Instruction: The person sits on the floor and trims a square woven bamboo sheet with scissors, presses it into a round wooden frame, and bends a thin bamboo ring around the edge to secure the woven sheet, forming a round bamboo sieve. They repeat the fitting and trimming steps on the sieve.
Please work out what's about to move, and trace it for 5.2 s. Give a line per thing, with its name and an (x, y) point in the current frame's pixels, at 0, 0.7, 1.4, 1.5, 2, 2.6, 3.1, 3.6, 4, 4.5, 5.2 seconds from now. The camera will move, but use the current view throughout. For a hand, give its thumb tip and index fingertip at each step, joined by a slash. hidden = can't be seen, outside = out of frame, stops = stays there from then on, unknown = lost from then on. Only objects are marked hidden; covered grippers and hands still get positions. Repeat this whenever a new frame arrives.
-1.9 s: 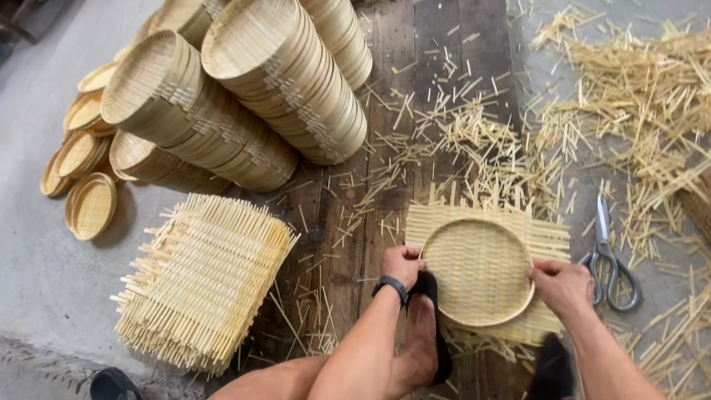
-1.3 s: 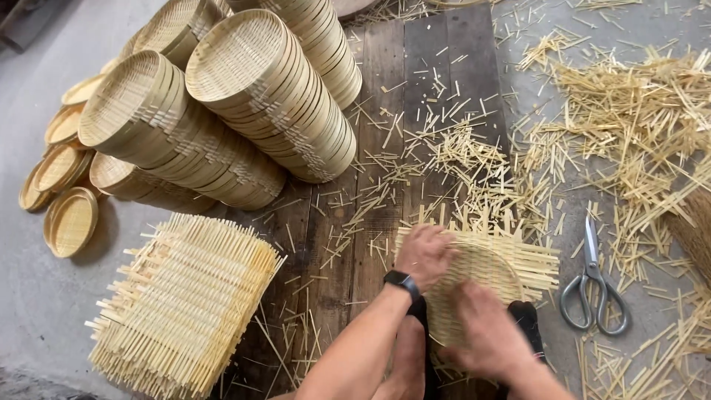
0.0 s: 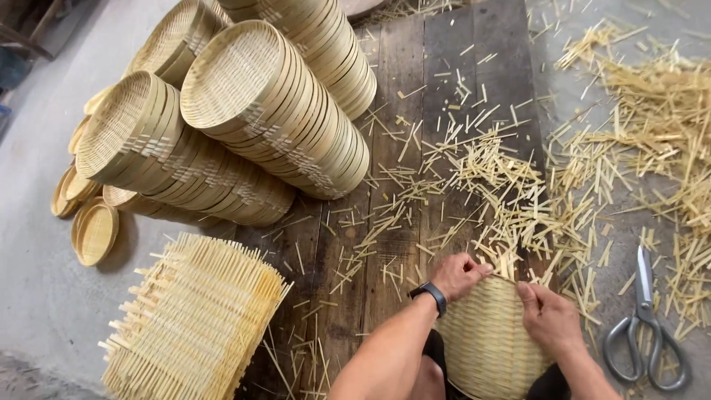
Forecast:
woven bamboo sheet: (489, 331) (526, 321) (476, 347) (482, 345) (500, 333) (489, 336) (487, 353) (480, 352) (483, 340) (482, 341) (501, 341)
thin bamboo ring: (491, 333) (524, 335) (473, 356) (476, 354) (498, 329) (490, 332) (490, 349) (488, 351) (497, 336) (497, 342) (511, 349)
round wooden mold: hidden hidden (475, 354) (477, 353) (499, 328) (490, 332) (491, 350) (490, 351) (497, 336) (497, 342) (511, 349)
large metal scissors: (644, 320) (644, 320) (631, 328) (630, 333) outside (582, 354) (555, 351) (567, 355) (563, 341) (576, 349) (570, 340)
left hand: (491, 270)/(476, 278) (519, 336)/(501, 311) (504, 377)/(475, 335) (504, 380)/(483, 343) (503, 380)/(520, 310) (494, 362)/(485, 297) (478, 378)/(509, 322) (469, 371)/(488, 318) (520, 364)/(495, 327) (511, 391)/(504, 344) (524, 390)/(498, 311)
right hand: (519, 288)/(519, 291) outside (604, 373)/(647, 365) (614, 378)/(650, 368) outside (595, 368)/(620, 378) (558, 353)/(590, 359) (576, 365)/(604, 374) (591, 367)/(610, 367) (603, 363)/(623, 375) (589, 361)/(615, 363)

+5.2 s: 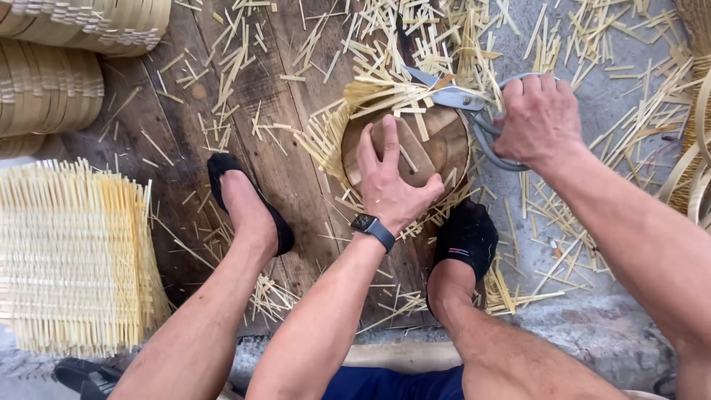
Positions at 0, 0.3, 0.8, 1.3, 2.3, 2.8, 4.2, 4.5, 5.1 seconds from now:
woven bamboo sheet: (394, 144) (393, 139) (398, 148) (397, 152) (399, 164) (418, 167) (415, 160) (409, 166) (358, 106)
thin bamboo ring: (404, 149) (397, 147) (401, 156) (397, 159) (399, 164) (418, 167) (415, 160) (409, 166) (358, 106)
round wooden mold: (404, 149) (397, 147) (401, 156) (398, 159) (400, 164) (418, 167) (425, 172) (463, 198) (528, 162)
large metal scissors: (475, 104) (485, 106) (470, 107) (481, 113) (546, 67) (560, 87) stops
left hand: (434, 178)/(385, 112) (417, 177)/(371, 120) (414, 184)/(389, 119) (391, 187)/(408, 135) (405, 136)/(391, 112) (437, 106)/(421, 99) (385, 181)/(385, 166) (363, 151)/(370, 150) (389, 171)/(399, 144)
right hand: (502, 115)/(526, 105) (495, 120)/(535, 100) (496, 115)/(525, 97) (509, 119)/(528, 105) (529, 108)/(566, 106) (468, 154)/(476, 155) (446, 190)/(479, 150) (475, 183)/(479, 158) (564, 174)/(533, 137)

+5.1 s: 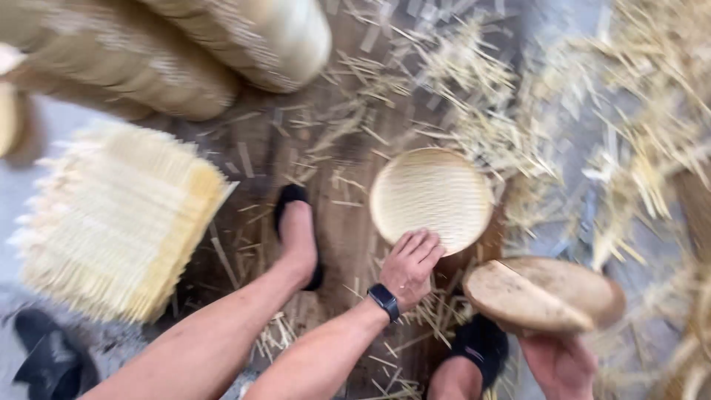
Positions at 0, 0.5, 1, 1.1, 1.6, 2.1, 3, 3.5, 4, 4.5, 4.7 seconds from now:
round wooden mold: (542, 296) (446, 226) (457, 247) (458, 244) (455, 225) (452, 231) hidden hidden hidden hidden hidden
woven bamboo sheet: hidden hidden hidden hidden (133, 217) (284, 202) (446, 233) (463, 243) (453, 231) (465, 246) (465, 246)
woven bamboo sheet: hidden hidden hidden hidden (140, 219) (275, 202) (205, 188) (247, 237) stops
right hand: (564, 320)/(544, 283) (500, 281)/(467, 275) (490, 293)/(472, 291) (484, 290)/(471, 288) (467, 277)/(455, 287) (526, 271)/(511, 272) (508, 279)/(516, 264) (513, 265)/(519, 250) (500, 255)/(505, 240) outside outside

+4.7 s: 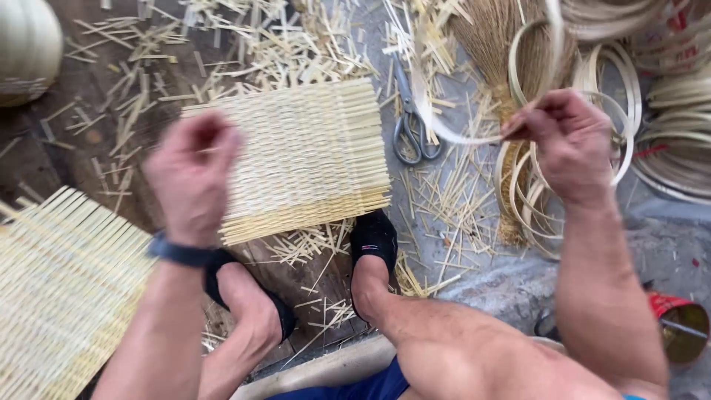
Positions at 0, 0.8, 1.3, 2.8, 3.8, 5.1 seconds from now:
thin bamboo ring: (483, 61) (344, 167) (356, 193) (375, 217) (302, 154) (307, 173)
left hand: (230, 130)/(224, 120) (206, 130)/(229, 160) (242, 155)/(257, 141) (285, 151)/(296, 182) (239, 167)/(235, 154) (255, 162)/(247, 151)
right hand: (526, 112)/(520, 116) (473, 83)/(478, 141) (398, 255)/(392, 238) (463, 135)/(445, 161) (360, 146)/(361, 137) (329, 185)/(341, 140)

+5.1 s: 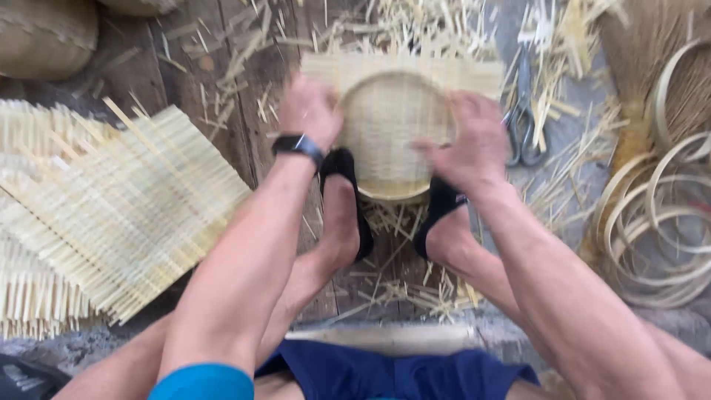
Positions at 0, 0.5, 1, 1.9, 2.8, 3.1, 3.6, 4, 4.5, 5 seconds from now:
round wooden mold: hidden hidden hidden hidden (399, 132) (401, 142) (401, 127) (404, 130) (403, 147) (405, 144)
large metal scissors: (522, 113) (522, 113) (522, 113) (522, 113) (509, 123) (516, 167) (469, 136) (478, 126) (474, 125) (463, 123)
woven bamboo sheet: (397, 124) (398, 98) (397, 101) (397, 118) (449, 120) (441, 136) (433, 115) (434, 118) (437, 136) (432, 129)
left hand: (345, 113)/(339, 100) (389, 49)/(391, 49) (389, 64)/(386, 72) (398, 71)/(384, 58) (423, 154)/(390, 89) (411, 172)/(423, 111) (416, 151)/(398, 90) (412, 160)/(411, 95) (397, 172)/(421, 99) (400, 170)/(425, 119)
right hand: (415, 153)/(441, 107) (358, 183)/(361, 131) (406, 91)/(404, 66) (460, 47)/(447, 52) (503, 161)/(519, 146) (498, 192)/(500, 184) (482, 150)/(506, 146) (498, 129)/(513, 135) (494, 128)/(513, 128) (487, 132)/(509, 125)

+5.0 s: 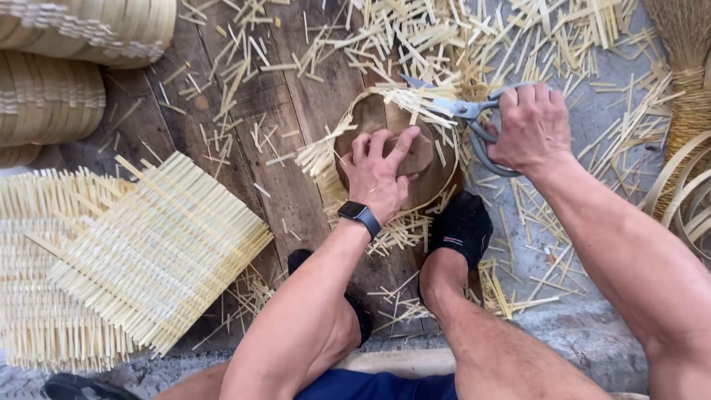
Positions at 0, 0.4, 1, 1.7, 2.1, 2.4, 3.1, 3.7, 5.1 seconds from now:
round wooden mold: (396, 151) (394, 153) (388, 149) (392, 152) (392, 155) (392, 154) (392, 157) (391, 164) (416, 138)
large metal scissors: (472, 112) (481, 113) (468, 113) (475, 111) (478, 113) (472, 109) (460, 107) (460, 117) (543, 123)
woven bamboo sheet: (389, 153) (385, 155) (377, 142) (389, 140) (391, 142) (391, 145) (392, 154) (391, 164) (416, 138)
thin bamboo ring: (396, 151) (394, 153) (388, 149) (392, 152) (392, 155) (392, 154) (392, 157) (391, 164) (416, 138)
left hand: (396, 177)/(412, 124) (382, 178)/(422, 145) (426, 173)/(365, 111) (400, 184)/(410, 110) (401, 176)/(390, 109) (391, 176)/(412, 118) (409, 188)/(415, 147) (386, 201)/(418, 178) (398, 76)/(390, 85)
right hand: (497, 121)/(523, 110) (512, 114)/(530, 120) (499, 115)/(525, 109) (499, 109)/(530, 116) (507, 103)/(528, 115) (509, 111)/(527, 115) (487, 120)/(515, 105) (498, 121)/(512, 118) (469, 123)/(476, 120)

